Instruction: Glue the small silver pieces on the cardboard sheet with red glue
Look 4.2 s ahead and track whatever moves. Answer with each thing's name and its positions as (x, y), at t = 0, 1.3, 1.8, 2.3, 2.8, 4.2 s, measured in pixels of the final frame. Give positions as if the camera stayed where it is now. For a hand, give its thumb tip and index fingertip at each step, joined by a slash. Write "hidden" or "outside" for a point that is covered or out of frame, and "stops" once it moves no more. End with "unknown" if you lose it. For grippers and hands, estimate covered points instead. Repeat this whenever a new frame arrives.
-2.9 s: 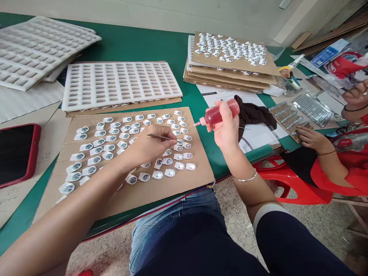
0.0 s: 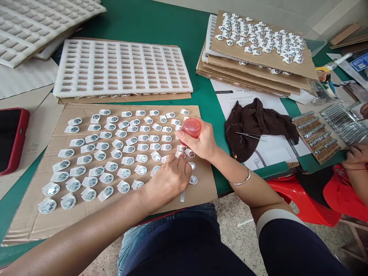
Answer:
red glue squeeze bottle: (190, 130) (193, 125) (192, 127) (244, 127) (217, 150) (212, 151)
metal tweezers: (183, 176) (183, 175) (182, 175) (176, 156) (172, 148) (170, 148)
left hand: (182, 166)/(185, 168) (180, 165)/(184, 166) (182, 165)/(183, 169) (180, 155)/(181, 160) (177, 151)/(179, 154) (178, 150)/(179, 154)
right hand: (175, 136)/(183, 129) (179, 130)/(186, 125) (178, 133)/(185, 128) (232, 126)/(235, 113) (208, 145)/(212, 145) (200, 147)/(206, 147)

